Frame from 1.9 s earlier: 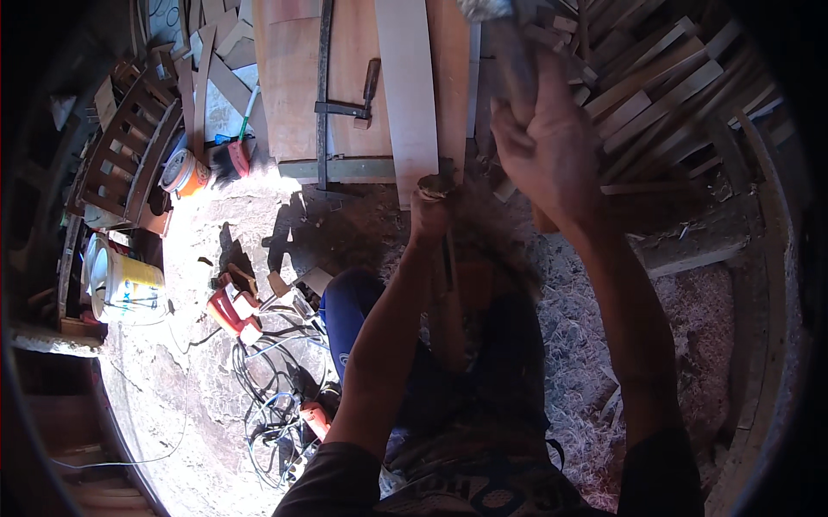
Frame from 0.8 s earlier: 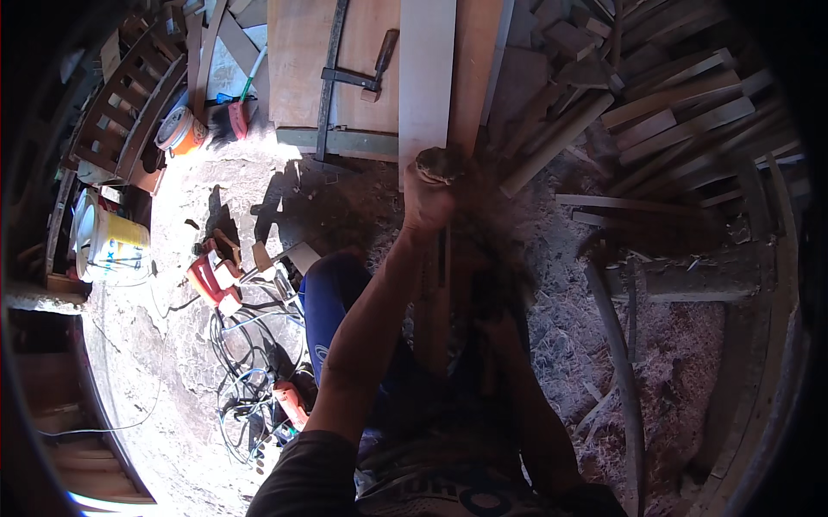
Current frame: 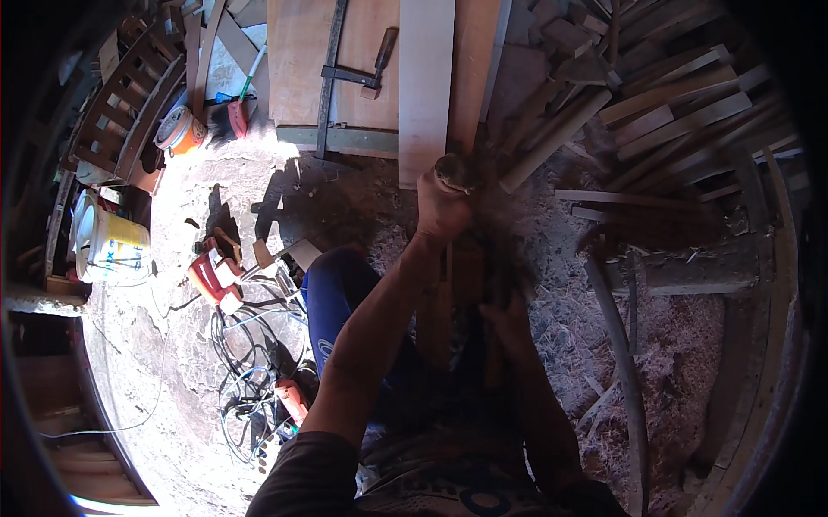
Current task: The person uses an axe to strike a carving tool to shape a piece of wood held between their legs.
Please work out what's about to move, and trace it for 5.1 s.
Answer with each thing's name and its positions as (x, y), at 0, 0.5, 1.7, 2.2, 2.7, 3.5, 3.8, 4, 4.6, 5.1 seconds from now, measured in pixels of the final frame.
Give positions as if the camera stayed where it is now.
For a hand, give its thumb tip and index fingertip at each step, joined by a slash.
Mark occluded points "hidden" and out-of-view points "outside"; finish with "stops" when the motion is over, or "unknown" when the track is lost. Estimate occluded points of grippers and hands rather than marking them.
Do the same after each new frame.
axe with wooden handle: (498, 284) (468, 220) (484, 196) (487, 218) (478, 107) (493, 289) (481, 309) (479, 307) (478, 302) (514, 236)
chisel with mushroomed wooden handle: (449, 186) (429, 233) (438, 193) (447, 231) (435, 183) (434, 173) (444, 180) (438, 167) (424, 176) (438, 179)
left hand: (481, 176)/(477, 171) (474, 211)/(469, 181) (471, 177)/(470, 173) (478, 199)/(476, 196) (467, 180)/(461, 172) (458, 146)/(451, 153) (472, 159)/(471, 161) (476, 163)/(470, 157) (457, 166)/(451, 169) (464, 171)/(462, 168)
right hand: (483, 305)/(493, 284) (495, 263)/(488, 209) (510, 232)/(506, 171) (510, 253)/(505, 196) (518, 194)/(516, 147) (477, 314)/(497, 285) (465, 328)/(474, 308) (465, 327)/(473, 306) (466, 325)/(474, 304) (493, 273)/(525, 221)

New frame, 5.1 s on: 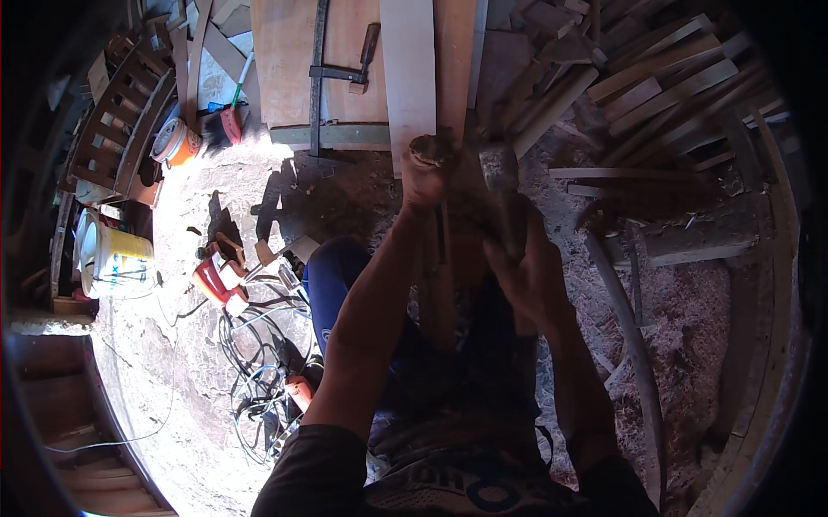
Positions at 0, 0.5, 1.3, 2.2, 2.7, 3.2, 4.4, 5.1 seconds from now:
axe with wooden handle: (507, 209) (459, 154) (513, 32) (473, 172) (535, 2) (499, 266) (486, 285) (457, 189)
chisel with mushroomed wooden handle: (431, 163) (427, 169) (426, 154) (436, 183) (429, 152) (432, 154) (406, 168) (424, 202)
left hand: (456, 153)/(454, 150) (458, 147)/(457, 136) (451, 141)/(449, 139) (468, 170)/(465, 163) (449, 145)/(448, 139) (447, 128)/(443, 134) (436, 152)/(431, 159) (470, 180)/(465, 161)
right hand: (490, 247)/(517, 193) (482, 186)/(477, 142) (502, 86)/(497, 21) (509, 186)/(500, 140) (516, 92)/(523, 32) (485, 289)/(505, 252) (476, 308)/(484, 288) (492, 236)/(489, 173)

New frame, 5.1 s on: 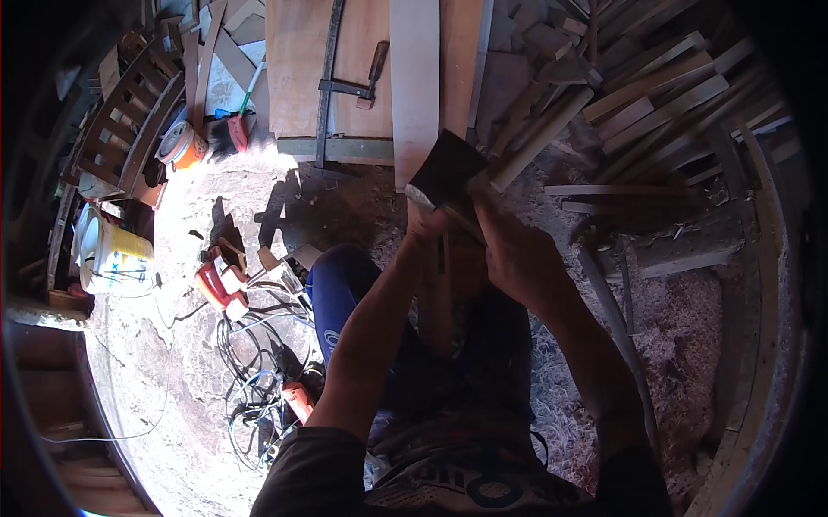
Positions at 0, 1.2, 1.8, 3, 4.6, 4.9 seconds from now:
axe with wooden handle: (461, 200) (504, 54) (555, 21) (467, 302) (477, 299) (480, 300)
chisel with mushroomed wooden handle: (428, 213) (433, 177) (424, 169) stops
left hand: (472, 194)/(468, 176) (462, 174)/(461, 168) (450, 161)/(445, 156) (439, 148)/(433, 156) (462, 152)/(453, 148) (452, 150)/(445, 155)
right hand: (492, 245)/(491, 186) (513, 149)/(513, 100) (513, 46)/outside (457, 316)/(470, 295) (469, 320)/(472, 302) (470, 321)/(473, 304)

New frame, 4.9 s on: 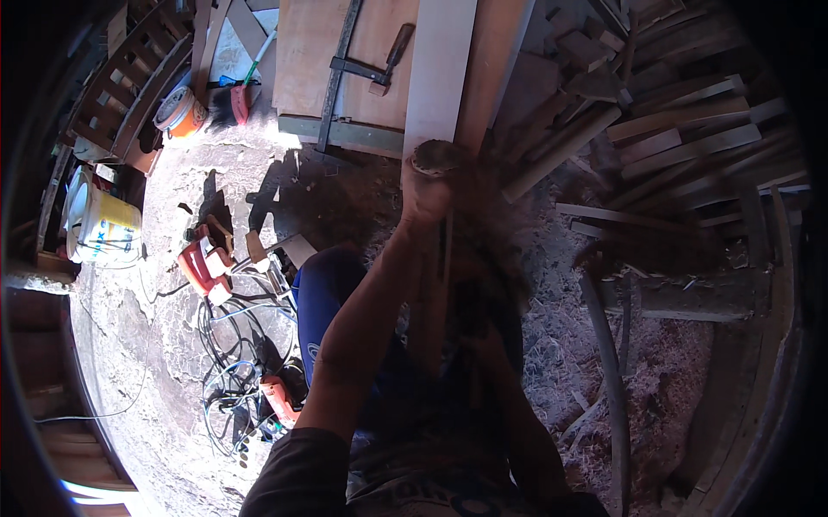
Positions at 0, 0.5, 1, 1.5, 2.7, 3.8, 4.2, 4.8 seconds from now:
axe with wooden handle: (472, 317) (503, 279) (495, 201) (495, 159) (470, 315) (482, 207) (517, 142) hidden
chisel with mushroomed wooden handle: (436, 171) (445, 184) (442, 189) (448, 183) (438, 181) (435, 204) (437, 190) (455, 192)
left hand: (470, 159)/(461, 163) (477, 178)/(474, 174) (475, 185)/(474, 172) (482, 198)/(480, 191) (478, 178)/(468, 173) (478, 190)/(480, 176) (471, 189)/(470, 176) (478, 192)/(476, 182)
right hand: (460, 338)/(465, 319) (488, 300)/(512, 259) (513, 254)/(517, 195) (542, 231)/(557, 184) (456, 335)/(465, 319) (505, 258)/(516, 195) (518, 238)/(548, 158) unknown

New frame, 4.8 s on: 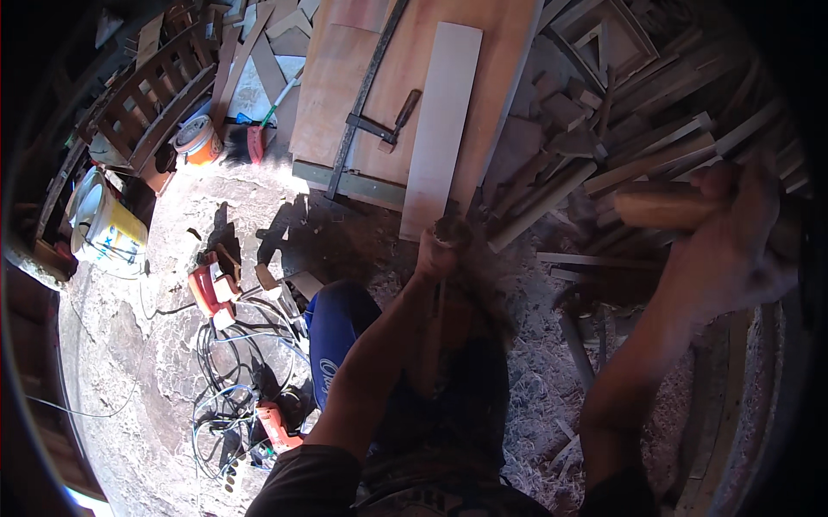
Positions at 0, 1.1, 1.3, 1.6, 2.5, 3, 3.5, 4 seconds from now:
axe with wooden handle: (718, 200) (493, 347) (488, 352) (490, 352) (476, 235) (513, 196) (529, 196) (552, 204)
chisel with mushroomed wooden handle: (448, 238) (439, 223) (438, 232) (430, 236) (428, 251) (436, 240) stops
left hand: (467, 238)/(465, 230) (476, 219)/(459, 223) (473, 228)/(460, 230) (462, 230)/(452, 231) (459, 245)/(455, 233) (464, 242)/(463, 230) (460, 242)/(458, 233) (455, 240)/(456, 234)
right hand: (669, 180)/(722, 150) (476, 374)/(496, 345) (471, 375)/(495, 341) (471, 378)/(497, 340) (498, 292)/(506, 237) (508, 269)/(524, 205) (512, 257)/(542, 198) (513, 262)/(538, 203)

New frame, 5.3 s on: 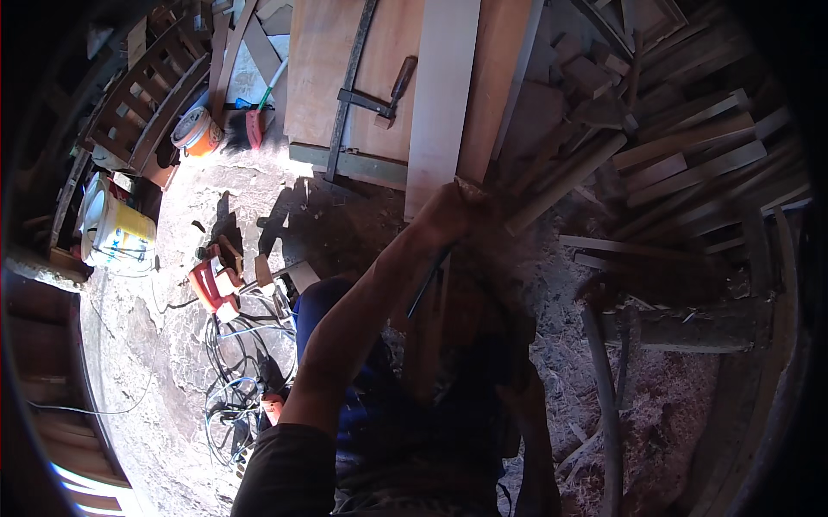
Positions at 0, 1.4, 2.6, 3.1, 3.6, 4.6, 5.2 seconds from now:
axe with wooden handle: (512, 364) (497, 374) (495, 99) (500, 131) (504, 211) (537, 94) (507, 215)
chisel with mushroomed wooden handle: (444, 243) (433, 210) (439, 213) (435, 214) (434, 278) (430, 220) (429, 309)
left hand: (488, 212)/(486, 205) (460, 200)/(453, 198) (468, 183)/(459, 185) (456, 192)/(450, 188) (464, 246)/(459, 242) (454, 204)/(449, 201) (443, 285)/(444, 280)
right hand: (496, 387)/(512, 360) (482, 396)/(498, 367) (494, 134)/(502, 119) (507, 160)/(506, 130) (519, 238)/(511, 206) (536, 137)/(545, 114) (518, 254)/(514, 221)

